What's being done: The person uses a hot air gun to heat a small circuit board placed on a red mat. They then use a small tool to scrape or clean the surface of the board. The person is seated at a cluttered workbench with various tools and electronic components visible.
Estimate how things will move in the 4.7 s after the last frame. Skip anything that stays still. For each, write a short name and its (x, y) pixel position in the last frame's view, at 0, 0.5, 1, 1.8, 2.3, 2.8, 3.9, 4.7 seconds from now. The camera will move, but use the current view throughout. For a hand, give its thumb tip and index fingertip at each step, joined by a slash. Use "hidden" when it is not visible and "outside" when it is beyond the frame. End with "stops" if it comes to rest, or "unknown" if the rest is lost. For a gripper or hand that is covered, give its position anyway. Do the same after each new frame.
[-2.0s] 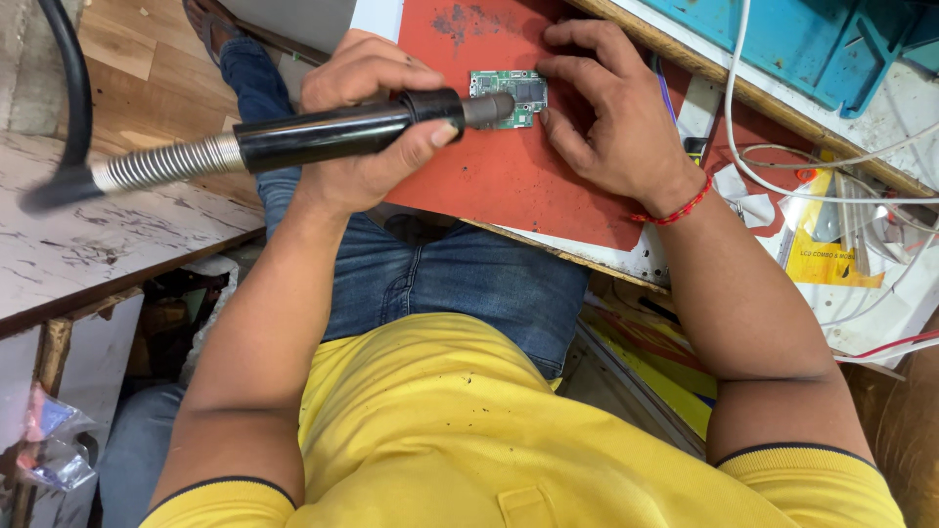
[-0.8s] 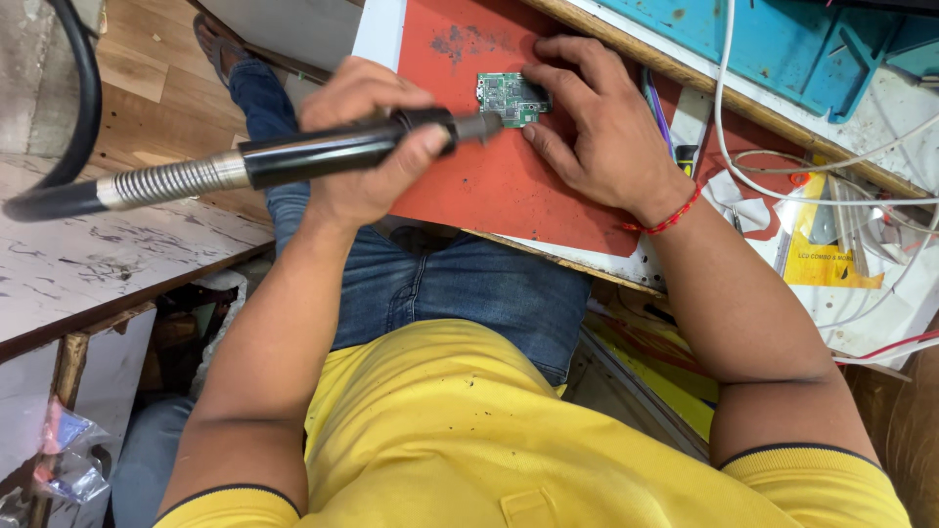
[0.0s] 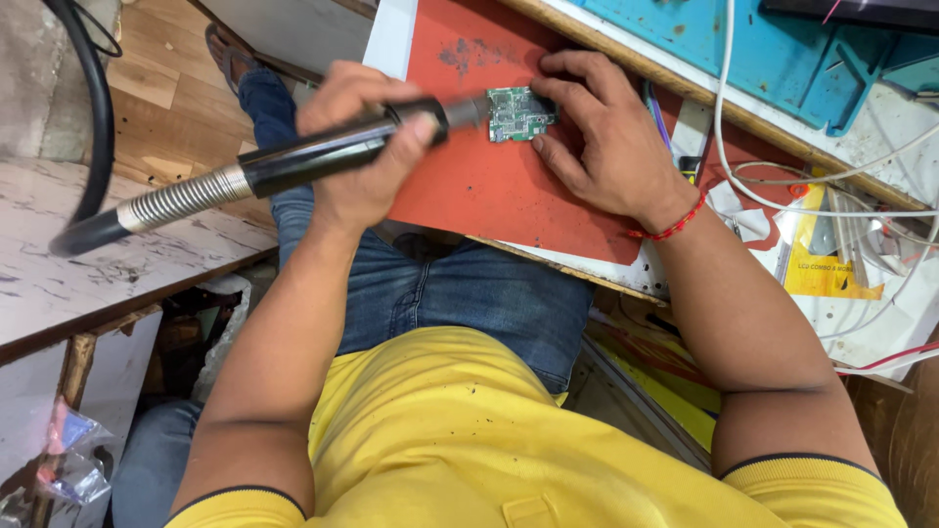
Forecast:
black hot air gun: (323, 154) (331, 154) (366, 174) (355, 170) (353, 169) (335, 173) (331, 163) (337, 159)
left hand: (441, 143)/(417, 112) (454, 153)/(432, 108) (475, 184)/(457, 133) (471, 178)/(452, 131) (468, 173)/(450, 132) (448, 149)/(426, 115) (447, 143)/(426, 115) (451, 140)/(430, 112)

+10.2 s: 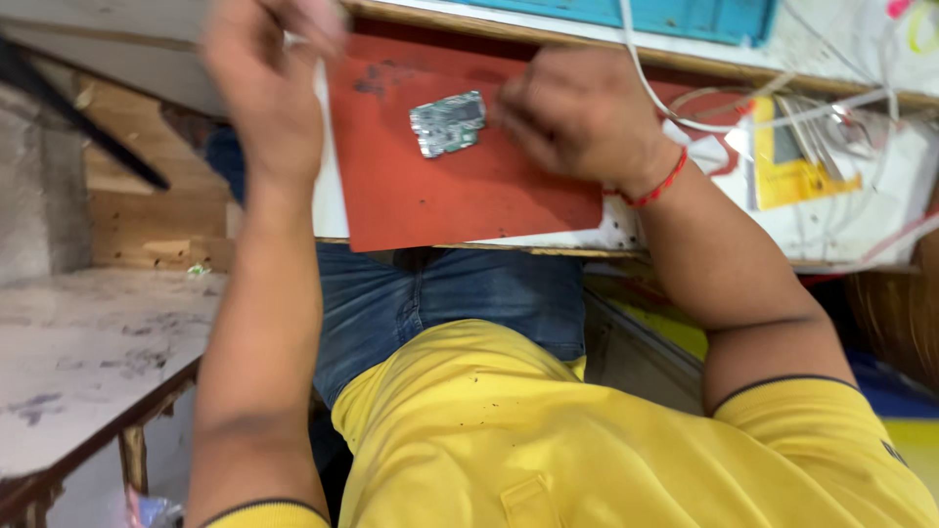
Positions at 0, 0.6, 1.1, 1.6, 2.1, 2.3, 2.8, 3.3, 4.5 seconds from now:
small green circuit board: (448, 123) (470, 116) (467, 109) (470, 100) (473, 103) (480, 102) (466, 75) (461, 94) (465, 99)
purple toothbrush: hidden (549, 107) (522, 127) (523, 140) (507, 141) (509, 150) (509, 129) (529, 114) (510, 142)
left hand: (387, 53)/(371, 48) (473, 152)/(453, 99) (475, 143)/(449, 71) (476, 133)/(448, 89) (474, 133)/(447, 88) (464, 136)/(450, 88) (429, 128)/(416, 89) (433, 142)/(420, 106) (448, 137)/(427, 91)
right hand: (507, 112)/(514, 104) (597, 145)/(595, 129) (539, 165)/(549, 134) (537, 170)/(524, 129) (555, 168)/(516, 115) (548, 176)/(512, 130) (539, 178)/(509, 130) (539, 169)/(507, 112) (534, 162)/(498, 115)

